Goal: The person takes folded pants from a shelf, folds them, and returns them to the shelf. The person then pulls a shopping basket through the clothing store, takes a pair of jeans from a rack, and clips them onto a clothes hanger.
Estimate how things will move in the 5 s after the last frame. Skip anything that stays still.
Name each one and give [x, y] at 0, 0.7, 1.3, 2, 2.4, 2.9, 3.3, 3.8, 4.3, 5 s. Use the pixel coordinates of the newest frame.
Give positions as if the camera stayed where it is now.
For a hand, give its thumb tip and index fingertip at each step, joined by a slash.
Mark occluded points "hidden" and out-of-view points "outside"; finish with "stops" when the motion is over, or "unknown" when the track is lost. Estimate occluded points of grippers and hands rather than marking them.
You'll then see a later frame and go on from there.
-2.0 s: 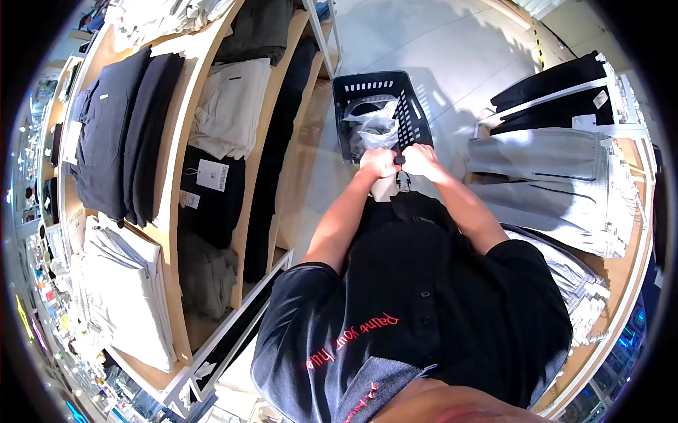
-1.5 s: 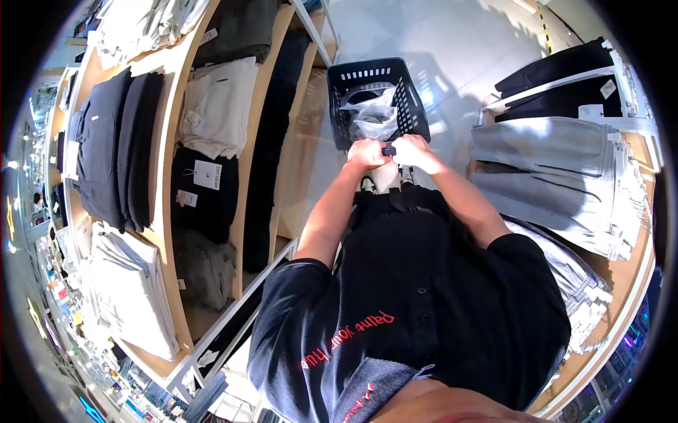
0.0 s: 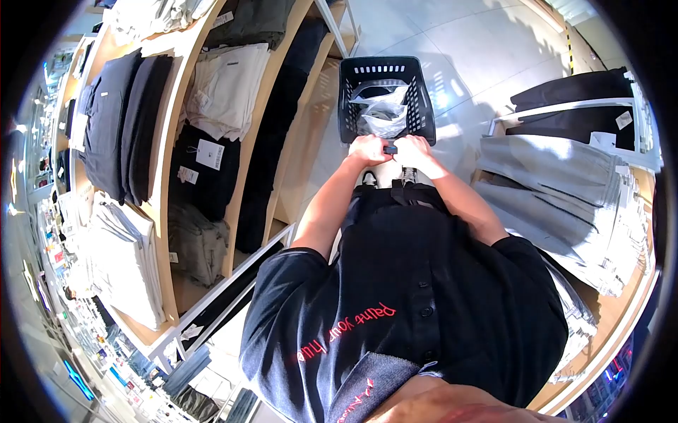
black shopping basket: [385, 102] [383, 94] [390, 82] [393, 70] [378, 67] [378, 72] [397, 80] [410, 104] [406, 137] [402, 148]
left hand: [391, 159]/[386, 151] [387, 152]/[383, 146] [394, 137]/[389, 132] [406, 120]/[400, 116] [403, 114]/[400, 110] [401, 117]/[395, 111] [423, 133]/[414, 128] [465, 153]/[456, 154] [470, 168]/[461, 169] [461, 159]/[454, 164]
right hand: [398, 154]/[400, 152] [398, 149]/[398, 141] [403, 136]/[403, 129] [410, 117]/[413, 114] [405, 111]/[409, 111] [407, 120]/[411, 119] [427, 135]/[434, 133] [470, 148]/[464, 144] [474, 163]/[467, 156] [466, 154]/[458, 149]

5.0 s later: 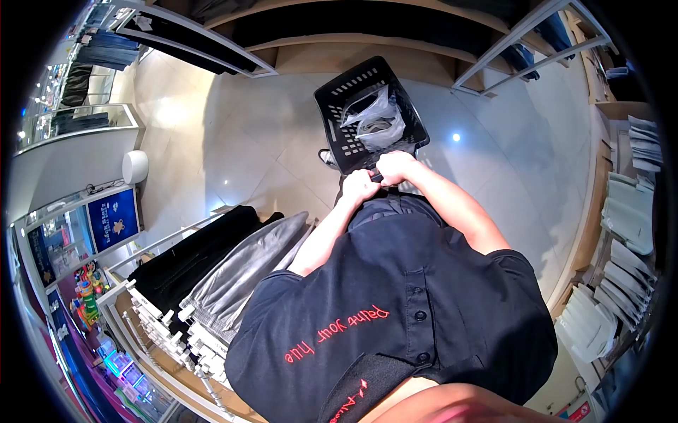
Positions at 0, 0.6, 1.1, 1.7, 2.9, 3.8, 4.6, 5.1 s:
black shopping basket: [371, 117] [351, 117] [317, 108] [281, 94] [265, 85] stops
left hand: [380, 182]/[374, 178] [383, 166]/[378, 162] [347, 136]/[342, 131] [293, 105]/[292, 103] [275, 71]/[273, 77] [276, 77]/[274, 82] [276, 69]/[274, 75] [276, 71]/[275, 77]
right hand: [387, 184]/[390, 176] [389, 164]/[392, 156] [353, 130]/[355, 122] [299, 99]/[302, 92] outside outside unknown

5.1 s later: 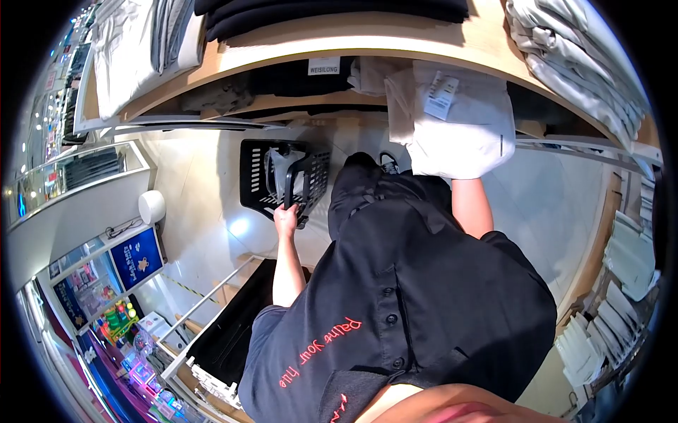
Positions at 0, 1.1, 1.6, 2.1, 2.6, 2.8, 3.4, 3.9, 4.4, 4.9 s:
folded off-white pants: hidden hidden hidden hidden hidden hidden [420, 161] [406, 205] [409, 201] [397, 188]
left hand: [297, 204]/[296, 207] [294, 200]/[294, 205] [294, 200]/[293, 205] [294, 200]/[293, 204] [297, 200]/[292, 203] [298, 185]/[281, 178] [394, 156]/[396, 147] [379, 190]/[385, 178] [376, 189]/[381, 178] [371, 185]/[376, 174]

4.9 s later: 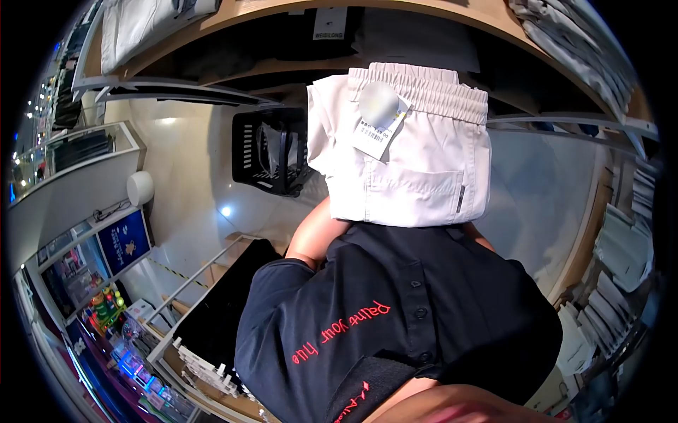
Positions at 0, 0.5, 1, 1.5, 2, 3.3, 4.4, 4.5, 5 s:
folded off-white pants: [405, 146] [402, 139] [398, 139] [390, 143] [396, 142] [394, 124] [420, 59] stops
left hand: [380, 140]/[383, 133] [370, 142]/[374, 133] [361, 139]/[370, 129] [317, 122]/[353, 101] [319, 147]/[339, 126] [364, 123]/[359, 108] [408, 25]/[399, 14] [413, 30]/[404, 18] [415, 37]/[405, 24]

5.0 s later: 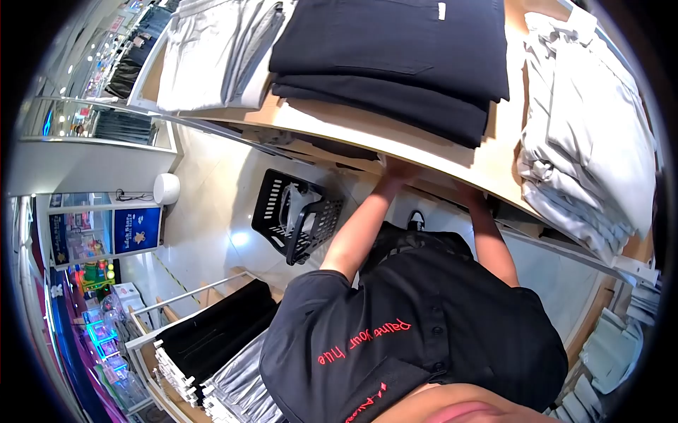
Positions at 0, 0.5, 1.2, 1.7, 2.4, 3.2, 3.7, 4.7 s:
black shopping basket: [296, 216] [296, 216] [284, 217] [270, 217] [246, 209] [233, 200] [229, 193] [215, 161]
folded off-white pants: [424, 172] [404, 151] stops
left hand: [425, 156]/[421, 140] [299, 244]/[283, 237] [288, 254]/[288, 252] [267, 242]/[270, 242] [236, 237]/[237, 237] [211, 236]/[214, 234] [201, 231]/[203, 228] [177, 194]/[182, 191]
right hand: [455, 175]/[463, 162] [357, 212]/[351, 197] [290, 247]/[292, 241] [271, 233]/[274, 227] [233, 234]/[236, 226] [212, 231]/[214, 227] [200, 227]/[204, 223] [181, 192]/[185, 188]

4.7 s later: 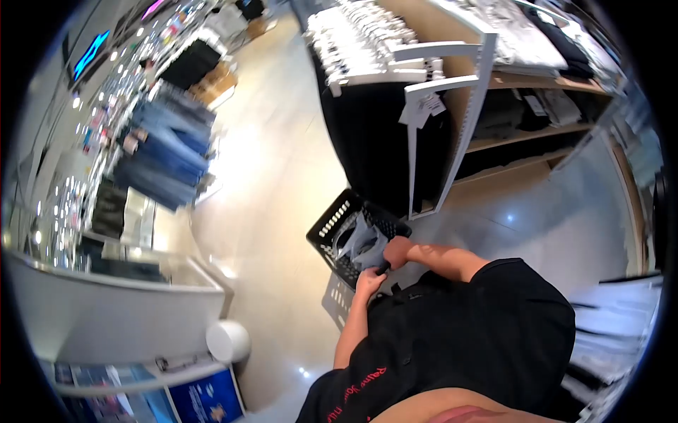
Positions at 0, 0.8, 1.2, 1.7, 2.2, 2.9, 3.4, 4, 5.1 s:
black shopping basket: [356, 237] [348, 224] [331, 199] [318, 187] [287, 168] [280, 141] [287, 117] [282, 103] [280, 90]
left hand: [387, 275]/[382, 272] [366, 275]/[363, 270] [343, 246]/[340, 244] [330, 228]/[326, 224] [296, 200]/[296, 198] [280, 167]/[281, 166] [285, 141]/[285, 139] [280, 122]/[281, 120] [275, 105]/[276, 105]
right hand: [394, 266]/[396, 259] [373, 265]/[375, 259] [349, 234]/[347, 230] [332, 226]/[334, 220] [297, 201]/[303, 196] [290, 168]/[292, 166] [288, 140]/[293, 138] [284, 121]/[289, 120] [280, 106]/[285, 107]

